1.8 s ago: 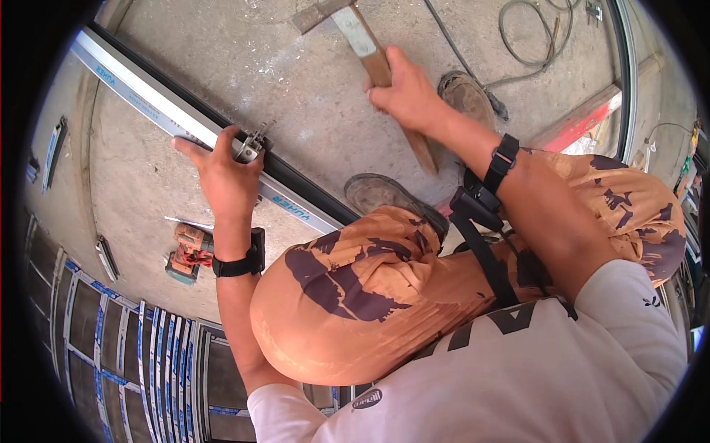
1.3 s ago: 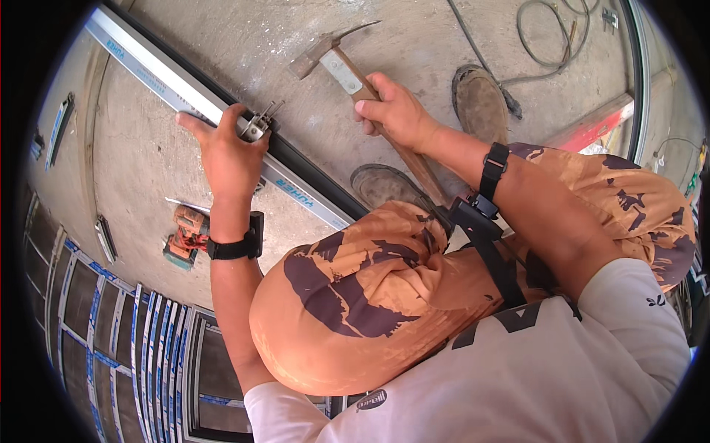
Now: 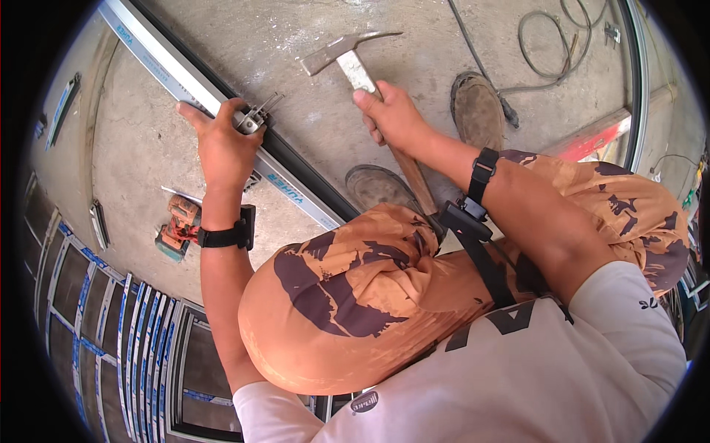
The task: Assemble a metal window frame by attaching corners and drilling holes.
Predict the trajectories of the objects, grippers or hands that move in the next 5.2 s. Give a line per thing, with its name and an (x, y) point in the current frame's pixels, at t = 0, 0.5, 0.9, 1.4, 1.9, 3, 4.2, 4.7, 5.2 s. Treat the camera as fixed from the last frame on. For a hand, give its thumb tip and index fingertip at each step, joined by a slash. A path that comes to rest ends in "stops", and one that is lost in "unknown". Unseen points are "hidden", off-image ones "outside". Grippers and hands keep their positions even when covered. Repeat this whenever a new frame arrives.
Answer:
wooden-handled pick hammer: (371, 97) (347, 112) (347, 117) (344, 111) (384, 56) (352, 20) outside stops
small metal jig with two pins: (253, 120) (253, 120) (257, 116) (254, 115) (259, 117) (240, 16) stops
left hand: (256, 128)/(242, 98) (258, 128)/(241, 101) (257, 127)/(241, 100) (257, 126)/(242, 100) (259, 126)/(243, 104) (238, 103)/(185, 109) (249, 113)/(196, 116) (247, 105)/(191, 107) (249, 108)/(192, 109)
right hand: (355, 94)/(364, 107) (326, 111)/(344, 120) (325, 114)/(341, 119) (330, 104)/(348, 113) (363, 57)/(379, 56) (354, 50)/(365, 4) unknown

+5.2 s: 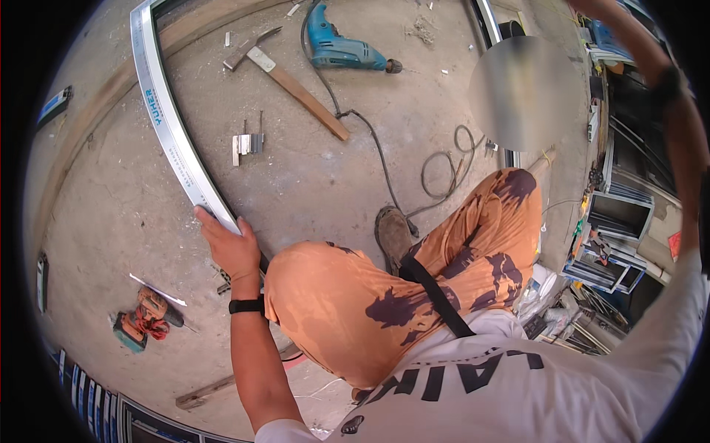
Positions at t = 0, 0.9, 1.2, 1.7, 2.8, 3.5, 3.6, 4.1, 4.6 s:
blue corded electric drill: (342, 51) (378, 135) (373, 139) (368, 152) (340, 188) (320, 184) (323, 186) (316, 188) (313, 188)
left hand: (238, 217)/(194, 205) (230, 210)/(185, 201) (241, 215)/(189, 210) (244, 252)/(226, 252) (233, 249)/(214, 238) stops

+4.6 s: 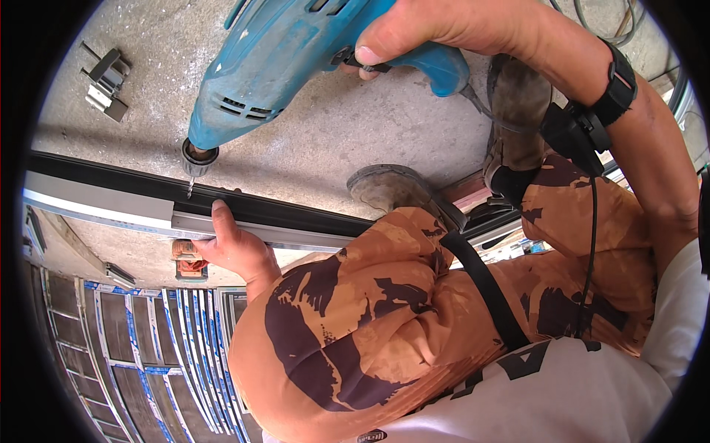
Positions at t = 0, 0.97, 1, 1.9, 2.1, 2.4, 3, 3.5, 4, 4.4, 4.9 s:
blue corded electric drill: (286, 51) (287, 51) (287, 51) (309, 46) (310, 43) (311, 34) (299, 40) (296, 45) (287, 43) (263, 74) (292, 50)
left hand: (220, 203)/(195, 196) (226, 189)/(217, 191) (226, 189)/(218, 191) (229, 188)/(219, 195) (228, 189)/(219, 194) (228, 188)/(217, 193) (229, 184)/(221, 193) (229, 184)/(222, 192) (227, 185)/(220, 194) (228, 185)/(218, 190) (218, 186)/(209, 187)
right hand: (373, 61)/(328, 17) (361, 73)/(333, 16) (361, 72)/(334, 18) (368, 67)/(357, 19) (371, 70)/(360, 23) (372, 62)/(360, 17) (348, 73)/(344, 19) (349, 68)/(340, 19) (349, 66)/(335, 21) (322, 90)/(306, 41) (389, 69)/(345, 7)

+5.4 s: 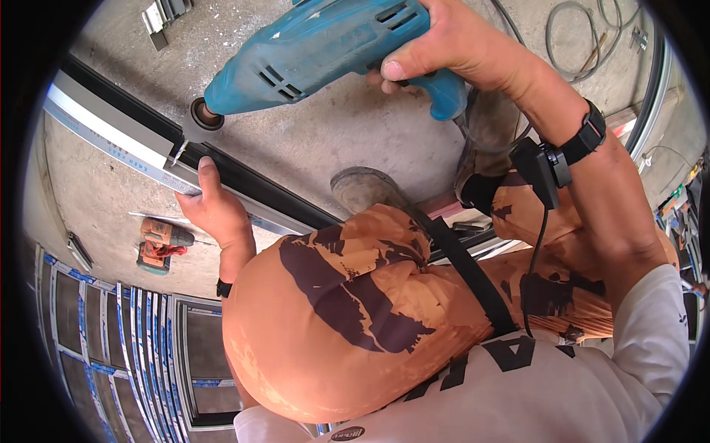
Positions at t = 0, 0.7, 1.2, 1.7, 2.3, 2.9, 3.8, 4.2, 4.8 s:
blue corded electric drill: (322, 50) (323, 50) (343, 55) (344, 44) (330, 47) (329, 45) (309, 64) outside hidden
left hand: (203, 159)/(194, 154) (207, 160)/(196, 154) (224, 153)/(210, 165) (230, 154)/(213, 166) (228, 152)/(214, 167) (229, 151)/(213, 166) (228, 150)/(212, 161) (227, 158)/(208, 161) unknown
right hand: (391, 76)/(350, 12) (391, 84)/(359, 27) (401, 90)/(392, 43) (393, 71)/(390, 35) (380, 75)/(374, 38) (373, 73)/(371, 35) (366, 86)/(351, 42) (499, 7)/outside (695, 213)/(691, 164)

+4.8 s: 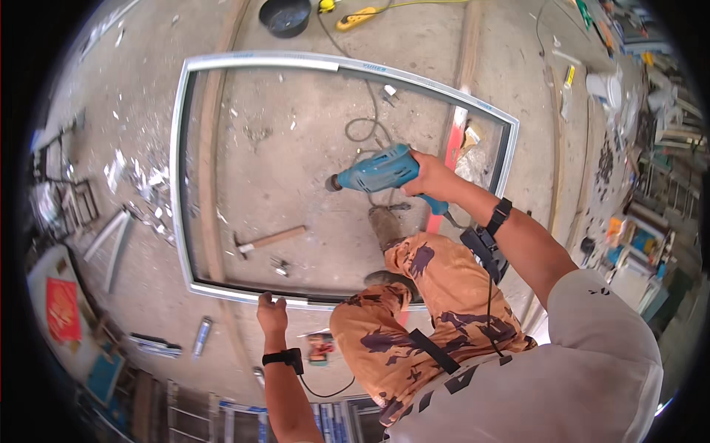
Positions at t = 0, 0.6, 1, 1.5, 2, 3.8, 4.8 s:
blue corded electric drill: (379, 172) (415, 102) (364, 85) (369, 143) (334, 128) (320, 118) (317, 118)
left hand: (280, 298)/(268, 294) (251, 122)/(245, 113) (205, 45)/(205, 39) (238, 54)/(248, 41) (309, 62)/(322, 46) (319, 49)/(336, 36) (316, 59)/(331, 47)
right hand: (404, 191)/(399, 166) (409, 133)/(419, 122) (349, 112)/(365, 108) (353, 158)/(360, 160) (321, 137)/(328, 138) (303, 124)/(313, 125) (303, 127)/(311, 130)

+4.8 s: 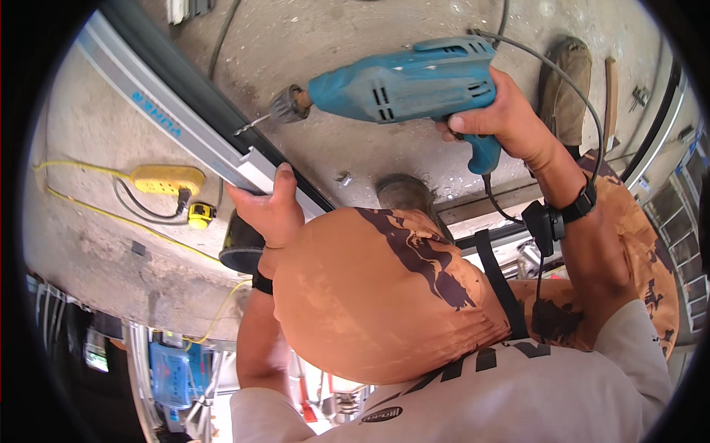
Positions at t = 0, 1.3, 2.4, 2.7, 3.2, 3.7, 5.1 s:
blue corded electric drill: (405, 85) (407, 73) (405, 72) (384, 79) (427, 69) (408, 96) (403, 98)
left hand: (283, 164)/(242, 157) (292, 158)/(259, 163) (293, 157)/(258, 162) (288, 157)/(256, 162) (286, 158)/(249, 156) (275, 166)/(235, 161) (271, 170)/(226, 161)
right hand: (451, 124)/(439, 83) (445, 111)/(436, 76) (446, 111)/(437, 77) (432, 116)/(426, 73) (481, 115)/(461, 71) (461, 139)/(445, 91) (454, 147)/(436, 90)

